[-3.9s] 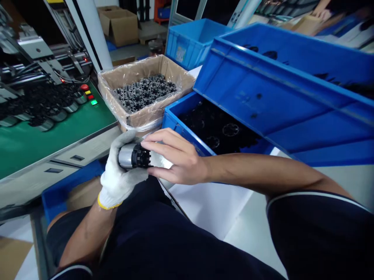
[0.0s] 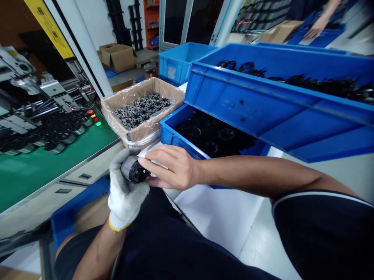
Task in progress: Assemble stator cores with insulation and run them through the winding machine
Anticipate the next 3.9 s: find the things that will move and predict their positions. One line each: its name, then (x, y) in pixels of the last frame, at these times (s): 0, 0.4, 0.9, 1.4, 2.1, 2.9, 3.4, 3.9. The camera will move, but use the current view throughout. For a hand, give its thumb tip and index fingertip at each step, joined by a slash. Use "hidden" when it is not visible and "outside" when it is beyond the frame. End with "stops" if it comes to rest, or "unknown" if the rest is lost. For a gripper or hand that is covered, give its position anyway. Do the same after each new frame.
steel stator core: (129, 168) (130, 167) (138, 174) (136, 176) (135, 174) (137, 178) (137, 171) (152, 155)
black plastic insulation cap: (139, 172) (140, 169) (145, 174) (142, 175) (140, 180) (140, 185) (144, 176) (161, 155)
left hand: (144, 177)/(128, 152) (140, 174)/(133, 155) (148, 179)/(140, 161) (144, 180)/(137, 162) (147, 185)/(141, 159) (147, 182)/(139, 164) (130, 169)/(138, 154) (159, 155)/(152, 144)
right hand: (141, 180)/(140, 161) (141, 181)/(142, 162) (147, 172)/(150, 169) (145, 175)/(145, 170) (145, 179)/(145, 174) (147, 185)/(142, 182) (148, 175)/(141, 160) (152, 161)/(145, 147)

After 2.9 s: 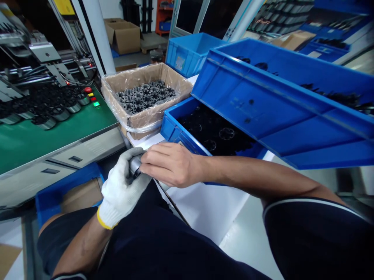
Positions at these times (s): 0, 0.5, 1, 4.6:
steel stator core: (134, 165) (135, 157) (154, 143) hidden
black plastic insulation cap: (138, 172) (144, 162) (163, 144) hidden
left hand: (145, 170)/(138, 151) (128, 154)/(138, 141) (160, 144)/(154, 132) (100, 119)/(119, 124)
right hand: (146, 172)/(140, 168) (148, 161)/(143, 145) (155, 148)/(151, 131) (179, 106)/(177, 100)

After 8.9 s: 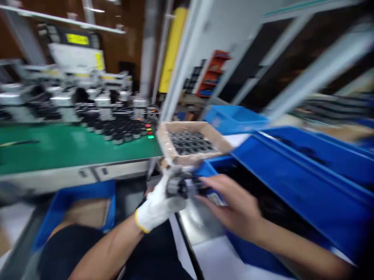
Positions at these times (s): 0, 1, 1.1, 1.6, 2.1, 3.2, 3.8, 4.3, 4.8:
steel stator core: (175, 187) (178, 184) (177, 185) (178, 182) (195, 173) (186, 189) (172, 176) (87, 133) (92, 134)
black plastic insulation cap: (199, 187) (247, 197) (247, 198) (242, 195) (210, 174) (250, 191) (220, 180) hidden hidden
left hand: (189, 202)/(182, 168) (201, 206)/(193, 167) (199, 204)/(192, 167) (186, 180)/(186, 164) (197, 185)/(187, 169) (194, 202)/(190, 176) (184, 186)/(183, 167) (109, 133)/(93, 135) (182, 142)/(179, 140)
right hand: (194, 197)/(192, 185) (197, 200)/(204, 185) (198, 199)/(204, 185) (191, 212)/(202, 182) (203, 195)/(210, 176) (198, 197)/(202, 180) (195, 193)/(200, 176) (204, 184)/(198, 174) (213, 180)/(212, 178)

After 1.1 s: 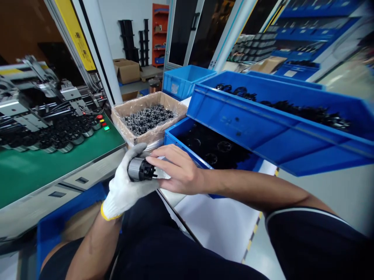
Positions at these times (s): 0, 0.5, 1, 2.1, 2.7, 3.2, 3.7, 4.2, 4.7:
steel stator core: (135, 170) (138, 165) (146, 151) (146, 169) (131, 162) (21, 156) stops
black plastic insulation cap: (147, 170) (147, 167) (133, 153) (151, 160) (134, 158) hidden hidden hidden (14, 149)
left hand: (156, 178)/(144, 146) (140, 161)/(140, 144) (155, 160)/(141, 150) (151, 179)/(141, 157) (140, 167)/(131, 151) (45, 146)/(25, 156) (140, 122)/(138, 121) (155, 110)/(146, 114) (114, 147)/(134, 139)
right hand: (149, 176)/(148, 162) (144, 192)/(144, 160) (156, 169)/(149, 151) (152, 173)/(146, 157) (150, 171)/(146, 153) (159, 157)/(152, 150) (179, 146)/(178, 144) (177, 136)/(177, 135) (164, 135)/(158, 132)

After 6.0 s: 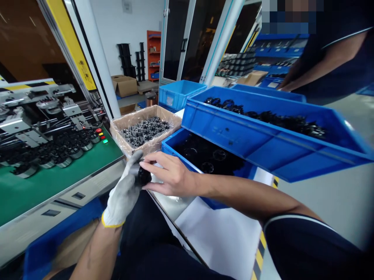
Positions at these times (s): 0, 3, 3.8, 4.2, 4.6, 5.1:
steel stator core: (138, 174) (120, 187) (139, 177) (141, 176) (143, 175) (141, 171)
black plastic insulation cap: (145, 175) (128, 185) (151, 177) stops
left hand: (138, 172)/(138, 153) (127, 194)/(131, 164) (153, 183)/(142, 159) (136, 178)/(141, 159) (147, 180)/(142, 158) (141, 175)/(139, 157)
right hand: (141, 188)/(140, 167) (194, 79)/(210, 92) (154, 187)/(148, 166) (152, 194)/(148, 168) (152, 188)/(148, 168) (150, 187)/(149, 166)

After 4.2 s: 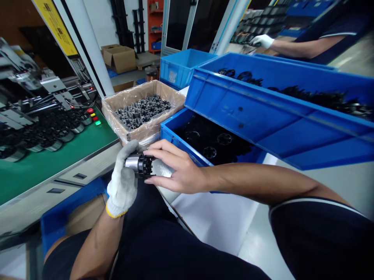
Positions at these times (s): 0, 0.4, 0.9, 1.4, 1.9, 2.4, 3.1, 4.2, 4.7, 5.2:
steel stator core: (133, 163) (137, 161) (135, 157) (158, 163) (145, 176) (148, 171) (135, 163) hidden hidden hidden
black plastic insulation cap: (146, 166) (148, 163) (145, 163) (151, 162) (143, 163) (144, 162) (130, 156) hidden hidden hidden
left hand: (125, 167)/(133, 144) (141, 167)/(136, 142) (135, 162)/(133, 141) unknown
right hand: (145, 183)/(141, 155) (147, 176)/(142, 154) (144, 174)/(142, 152) (154, 171)/(146, 147) (150, 180)/(145, 161) (152, 174)/(147, 163) (149, 170)/(140, 147) (181, 139)/(181, 137) (190, 137)/(190, 138) (189, 131)/(192, 129)

